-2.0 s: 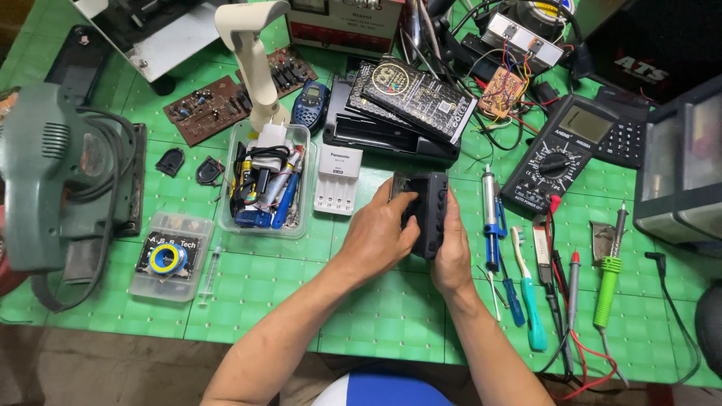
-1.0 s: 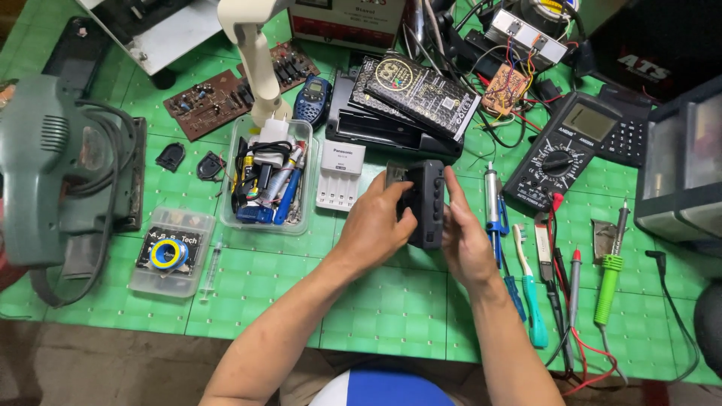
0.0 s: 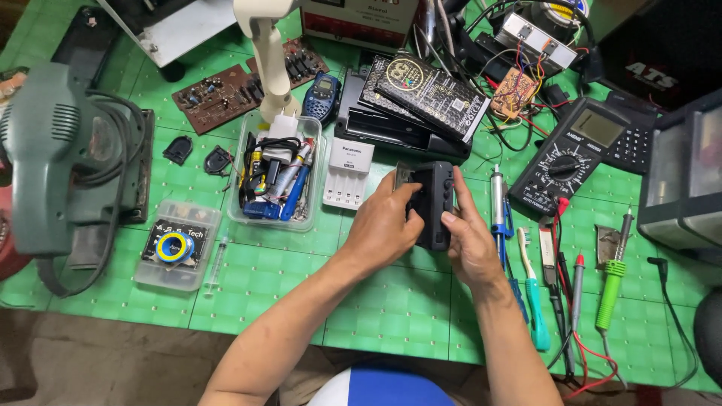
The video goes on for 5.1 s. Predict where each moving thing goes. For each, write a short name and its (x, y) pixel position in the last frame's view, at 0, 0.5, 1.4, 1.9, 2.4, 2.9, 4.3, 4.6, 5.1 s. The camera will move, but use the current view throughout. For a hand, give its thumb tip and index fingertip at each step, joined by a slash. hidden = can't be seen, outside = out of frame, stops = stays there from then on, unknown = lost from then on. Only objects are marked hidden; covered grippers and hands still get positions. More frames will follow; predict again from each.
silver and dark gray portable cassette player: (430, 204) (430, 204) (430, 203) (434, 205) (432, 204) (432, 201) (410, 214) stops
left hand: (412, 214)/(418, 187) (408, 210)/(419, 184) (420, 224)/(421, 183) (423, 227)/(424, 187) (421, 225)/(422, 185) (422, 220)/(421, 180) (413, 187)/(411, 173) (413, 187)/(410, 176) (410, 181)/(414, 178)
right hand: (450, 221)/(459, 181) (449, 213)/(457, 173) (449, 212)/(457, 174) (456, 192)/(450, 173) (454, 184)/(448, 165) (455, 186)/(451, 157) (412, 251)/(445, 173) stops

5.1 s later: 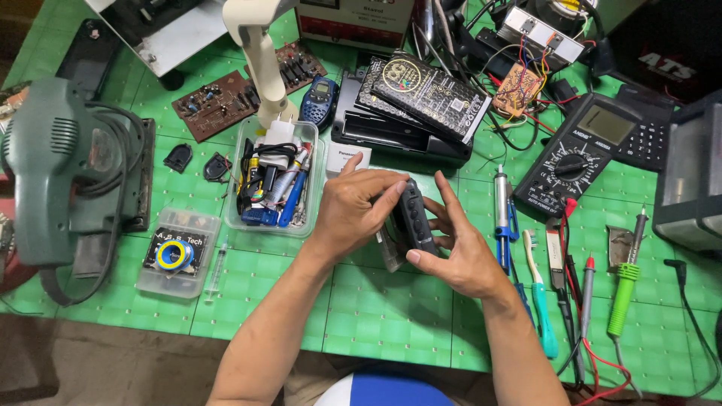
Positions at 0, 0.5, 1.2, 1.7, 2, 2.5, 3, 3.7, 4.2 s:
left hand: (405, 186)/(410, 183) (405, 181)/(412, 181) (409, 199)/(405, 167) (413, 202)/(407, 169) (413, 202)/(411, 172) (409, 202)/(411, 172) (410, 201)/(410, 171) (412, 201)/(417, 177) (411, 199)/(421, 179)

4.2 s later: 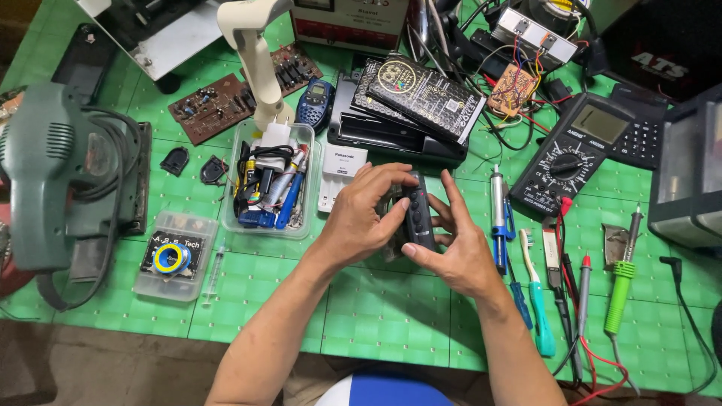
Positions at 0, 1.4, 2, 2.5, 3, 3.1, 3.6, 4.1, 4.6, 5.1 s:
silver and dark gray portable cassette player: (413, 217) (416, 213) (429, 202) (429, 200) (433, 194) (436, 193) (426, 192) (402, 182) (396, 182) (395, 179)
left hand: (408, 200)/(417, 180) (409, 199)/(419, 180) (400, 189)/(405, 146) (404, 197)/(413, 150) (409, 189)/(408, 150) (412, 187)/(409, 150) (414, 193)/(407, 145) (370, 153)/(408, 139) (359, 155)/(401, 140) (357, 150)/(400, 136)
right hand: (406, 252)/(449, 175) (406, 252)/(457, 174) (431, 239)/(465, 171) (433, 238)/(465, 168) (467, 212)/(459, 156) (473, 213)/(455, 158) (431, 248)/(458, 166) (368, 254)/(429, 173) (377, 235)/(387, 192) (397, 222)/(400, 208)

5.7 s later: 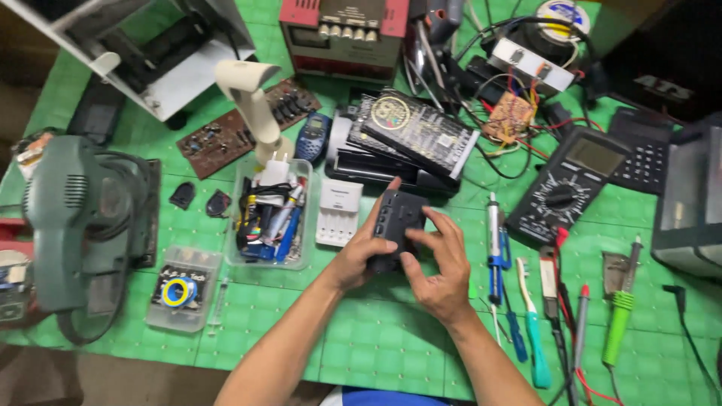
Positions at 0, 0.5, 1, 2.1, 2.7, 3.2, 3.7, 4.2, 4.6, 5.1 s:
silver and dark gray portable cassette player: (397, 229) (412, 244) (405, 241) (404, 238) (390, 245) (422, 244) (414, 240) stops
left hand: (395, 245)/(396, 180) (422, 274)/(408, 194) (420, 272)/(402, 193) (413, 269)/(399, 192) (377, 221)/(380, 199) (371, 206)/(417, 231) (386, 214)/(417, 236) (391, 216)/(420, 241) (390, 217)/(419, 243) (390, 220)/(412, 244)
right hand: (404, 252)/(408, 229) (413, 247)/(418, 206) (428, 228)/(415, 202) (409, 235)/(413, 203) (370, 301)/(397, 225) (458, 241)/(455, 211) (444, 249)/(460, 216) (451, 253)/(465, 223) (453, 252)/(467, 226) (460, 226)/(439, 215)

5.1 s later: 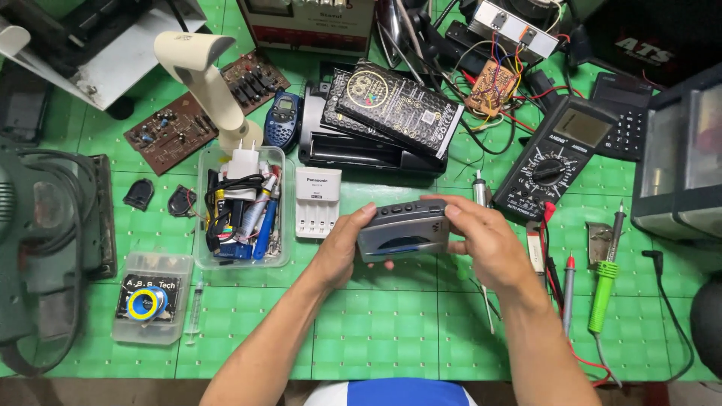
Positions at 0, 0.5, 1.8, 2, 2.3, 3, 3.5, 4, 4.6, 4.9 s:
left hand: (375, 204)/(399, 228) (372, 199)/(400, 228) (380, 212)/(397, 241) (381, 214)/(402, 242) (392, 211)/(401, 250) (385, 214)/(395, 246) (381, 213)/(407, 221) (375, 211)/(398, 216) (362, 210)/(385, 239) (351, 206)/(389, 202)
right hand: (449, 207)/(427, 197) (437, 212)/(420, 233) (441, 219)/(413, 217) (443, 223)/(413, 213) (445, 225)/(416, 208) (439, 211)/(427, 192) (437, 227)/(444, 186) (450, 233)/(454, 214) (444, 271)/(444, 260) (442, 283)/(447, 271)

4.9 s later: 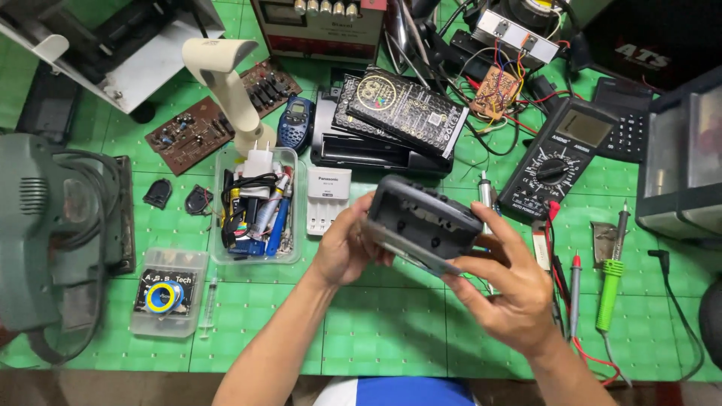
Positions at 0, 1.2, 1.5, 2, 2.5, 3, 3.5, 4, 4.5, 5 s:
silver and dark gray portable cassette player: (422, 224) (379, 266) (385, 272) (387, 275) (382, 266) (383, 263) (380, 259) (372, 273) (375, 275) (351, 298)
left hand: (361, 202)/(398, 199) (363, 209)/(379, 227) (386, 205)/(398, 232) (417, 214)/(426, 243) (380, 200)/(375, 231) (362, 196)/(377, 231) (350, 188)/(367, 221) (314, 237)/(339, 253) (329, 233)/(349, 234) (334, 239)/(349, 254)
right hand: (450, 274)/(455, 262) (393, 326)/(396, 303) (385, 332)/(392, 323) (380, 325)/(379, 318) (395, 305)/(393, 299) (405, 298)/(396, 288) (406, 300)/(398, 292) (415, 301)/(408, 289) (411, 302)/(406, 288) (403, 305)/(395, 293)

